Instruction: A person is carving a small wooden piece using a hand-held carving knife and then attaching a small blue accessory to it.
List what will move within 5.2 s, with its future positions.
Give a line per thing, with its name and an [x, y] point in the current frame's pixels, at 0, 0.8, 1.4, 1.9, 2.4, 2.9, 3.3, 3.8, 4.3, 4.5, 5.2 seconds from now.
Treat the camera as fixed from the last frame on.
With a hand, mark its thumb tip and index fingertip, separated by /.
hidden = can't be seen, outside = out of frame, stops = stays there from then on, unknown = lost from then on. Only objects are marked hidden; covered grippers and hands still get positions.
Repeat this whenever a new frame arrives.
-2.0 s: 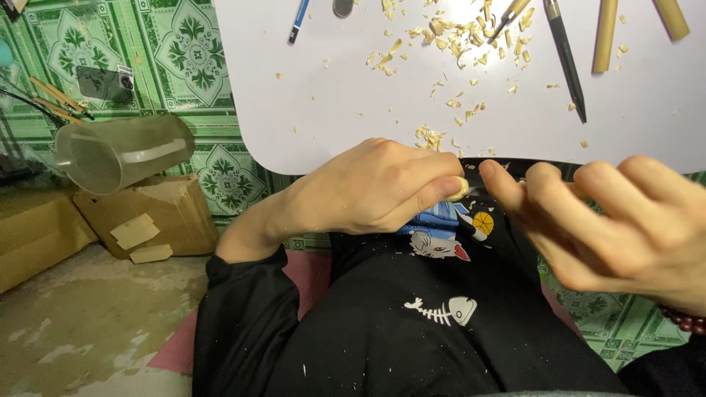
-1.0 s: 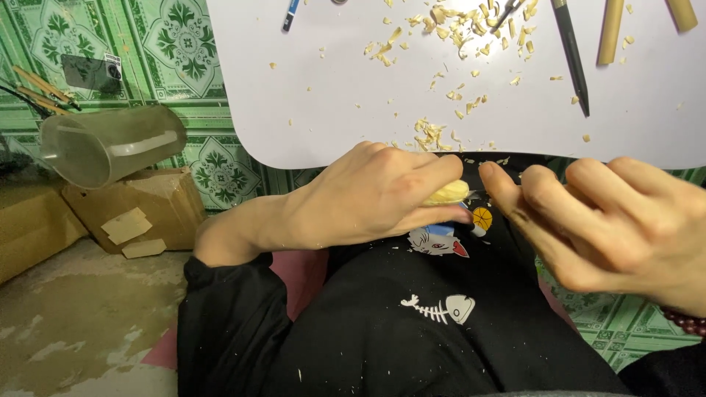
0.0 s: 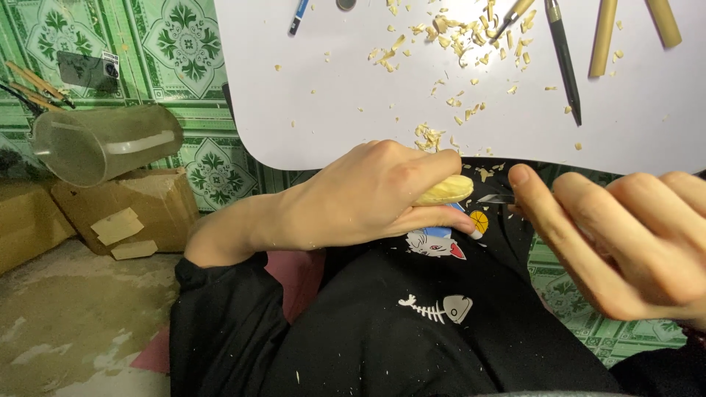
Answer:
small pale wooden carving: [447, 190] [460, 167] [456, 161] [451, 168] [453, 168] [446, 193] [452, 206] [460, 214] [462, 204] [458, 204] [461, 219]
steel-bladed carving knife: [500, 200] [492, 175] [488, 167] [480, 169] [479, 171] [514, 193] [505, 206] [508, 211] [512, 218] [507, 219] [488, 230]
left hand: [470, 232]/[432, 198] [473, 200]/[442, 169] [474, 189]/[444, 164] [464, 190]/[438, 171] [462, 189]/[438, 165] [474, 216]/[445, 196] [478, 229]/[462, 199] [486, 238]/[463, 201] [481, 225]/[476, 192] [480, 231]/[476, 190] [501, 246]/[463, 201]
right hand: [529, 188]/[522, 162] [540, 152]/[529, 130] [528, 145]/[519, 117] [524, 159]/[502, 119] [517, 164]/[506, 115] [537, 197]/[540, 159] [533, 206]/[526, 177] [535, 211]/[524, 190] [544, 217]/[531, 189] [529, 216]/[518, 188] [510, 228]/[507, 202]

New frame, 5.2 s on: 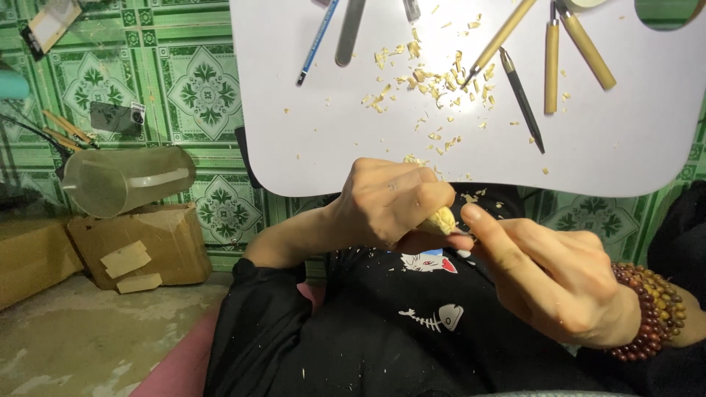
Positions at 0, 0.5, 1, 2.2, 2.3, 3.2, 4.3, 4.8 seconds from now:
small pale wooden carving: [440, 221] [443, 212] [447, 194] [442, 184] [441, 187] [442, 185] [435, 195] [420, 187]
steel-bladed carving knife: [464, 233] [471, 226] [471, 204] [469, 196] [470, 198] [467, 198] [459, 205] [471, 201]
left hand: [474, 242]/[441, 205] [475, 230]/[448, 196] [479, 207]/[449, 176] [450, 198]/[449, 172] [451, 201]/[448, 175] [459, 198]/[447, 164] [453, 212]/[443, 178] [430, 207]/[437, 168]
right hand: [484, 231]/[477, 206] [469, 230]/[471, 196] [491, 192]/[490, 179] [476, 200]/[467, 176] [475, 204]/[465, 182] [475, 193]/[484, 172] [456, 212]/[456, 192] [468, 196]/[483, 175]

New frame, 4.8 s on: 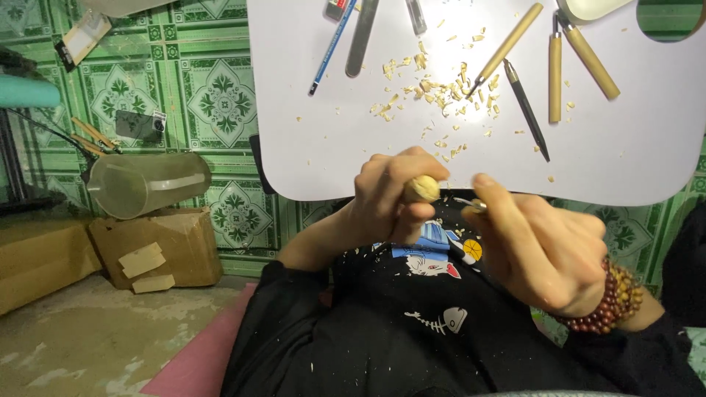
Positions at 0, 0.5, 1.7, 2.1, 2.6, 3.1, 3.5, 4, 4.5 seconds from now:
small pale wooden carving: [422, 190] [422, 205] [440, 224] [443, 218] [450, 230] [450, 233] [446, 232] [440, 238] [438, 239]
steel-bladed carving knife: [472, 204] [452, 221] [466, 234] [469, 229] [475, 240] [477, 241] [474, 240] [471, 247] [474, 249]
left hand: [431, 209]/[439, 172] [418, 224]/[446, 192] [451, 247]/[454, 203] [454, 240]/[457, 205] [469, 256]/[463, 208] [468, 251]/[453, 215] [464, 252]/[455, 214] [453, 263]/[455, 228] [451, 264]/[451, 227]
right hand: [469, 199]/[483, 179] [455, 215]/[459, 196] [468, 225]/[471, 205] [468, 220]/[471, 200] [479, 225]/[482, 208] [495, 225]/[490, 210] [492, 225]/[486, 207] [481, 255]/[472, 231] [488, 252]/[476, 225]

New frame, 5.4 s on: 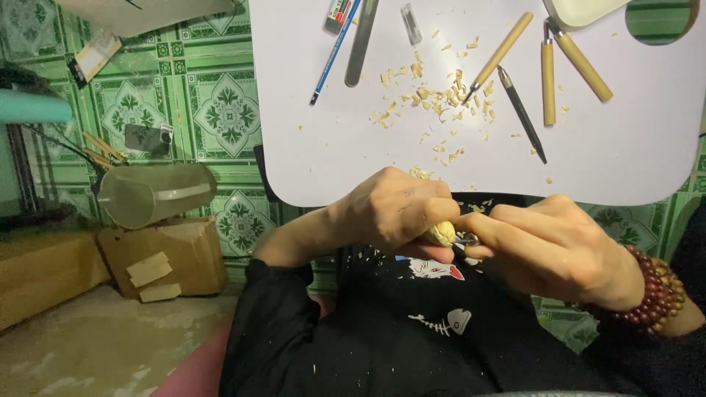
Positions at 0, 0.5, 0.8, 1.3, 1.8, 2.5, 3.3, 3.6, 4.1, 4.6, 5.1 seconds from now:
small pale wooden carving: [440, 233] [430, 235] [434, 227] [426, 227] [430, 225] [437, 232] [439, 235] [443, 238] [439, 234] [440, 230] [442, 227]
steel-bladed carving knife: [466, 239] [492, 230] [485, 232] [469, 231] [468, 225] [468, 234] [470, 236] [473, 238] [480, 238] [474, 235] [473, 233]
left hand: [458, 257]/[450, 217] [443, 270]/[446, 222] [431, 251]/[455, 221] [412, 239]/[442, 226] [418, 239]/[442, 222] [425, 236]/[433, 226] [431, 239]/[436, 233] [437, 241]/[434, 239] [432, 237]/[436, 235] [434, 237]/[434, 225] [437, 233]/[437, 224]
right hand: [473, 244]/[463, 220] [484, 238]/[476, 222] [491, 227]/[480, 207] [489, 220]/[475, 199] [484, 218]/[471, 195] [479, 223]/[468, 209] [486, 229]/[472, 216] [483, 239]/[471, 228] [494, 229]/[481, 210] [490, 225]/[484, 203] [494, 220]/[485, 202]

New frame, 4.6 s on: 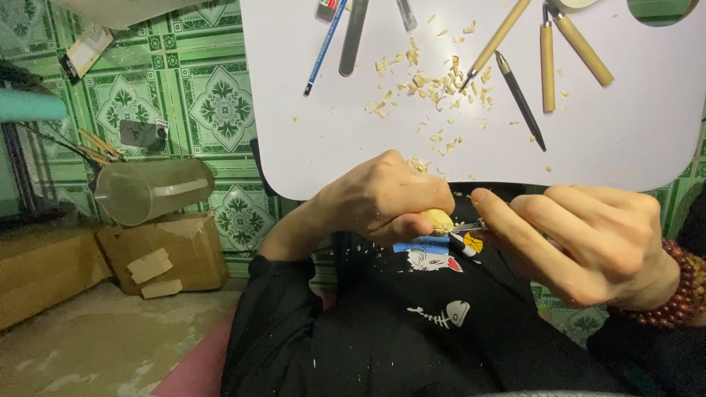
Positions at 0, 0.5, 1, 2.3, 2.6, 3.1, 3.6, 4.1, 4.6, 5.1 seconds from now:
small pale wooden carving: [438, 222] [439, 218] [435, 221] [425, 217] [428, 221] [426, 226] [426, 225] [415, 219] [425, 230] [422, 232]
steel-bladed carving knife: [473, 225] [472, 223] [469, 226] [481, 225] [461, 230] [459, 234] [459, 233] [452, 230] [467, 229] [456, 234]
left hand: [430, 228]/[432, 216] [434, 225]/[435, 215] [436, 222]/[432, 218] [415, 226]/[434, 221] [433, 262]/[442, 217] [466, 240]/[434, 214] [467, 239]/[439, 216] [456, 251]/[435, 217] [439, 255]/[446, 216] [455, 249]/[434, 213]
right hand: [489, 215]/[483, 193] [493, 210]/[484, 191] [498, 224]/[478, 192] [482, 222]/[477, 199] [474, 216]/[468, 203] [461, 212]/[464, 203] [462, 212]/[465, 203] [446, 219]/[458, 203] [471, 226]/[462, 210] [461, 230]/[452, 213]

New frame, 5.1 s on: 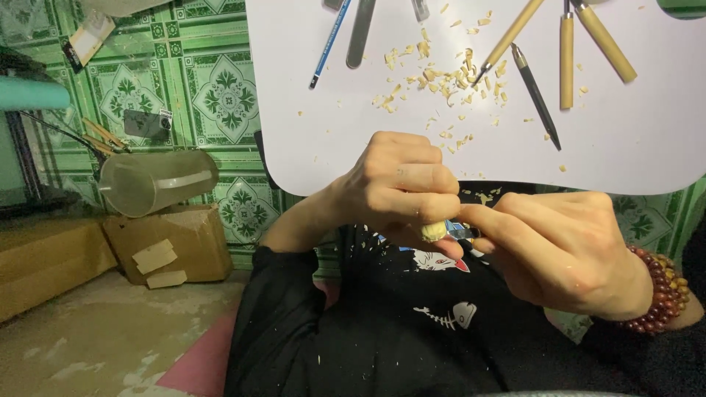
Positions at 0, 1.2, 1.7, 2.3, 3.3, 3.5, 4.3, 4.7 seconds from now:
small pale wooden carving: [432, 230] [429, 207] [437, 206] [438, 182] [454, 197] stops
steel-bladed carving knife: [468, 233] [468, 219] [470, 217] [489, 196] [491, 205] [490, 207] [481, 216] [479, 215]
left hand: [466, 248]/[445, 210] [456, 231]/[447, 193] [473, 219]/[443, 190] [435, 199]/[461, 165] [451, 202]/[465, 183] [449, 204]/[465, 188] [461, 212]/[461, 180] [462, 206]/[454, 177]
right hand: [473, 229]/[464, 211] [475, 217]/[475, 203] [500, 206]/[483, 193] [498, 190]/[500, 169] [516, 205]/[506, 176] [515, 208]/[509, 177] [491, 228]/[486, 191] [498, 210]/[491, 185]

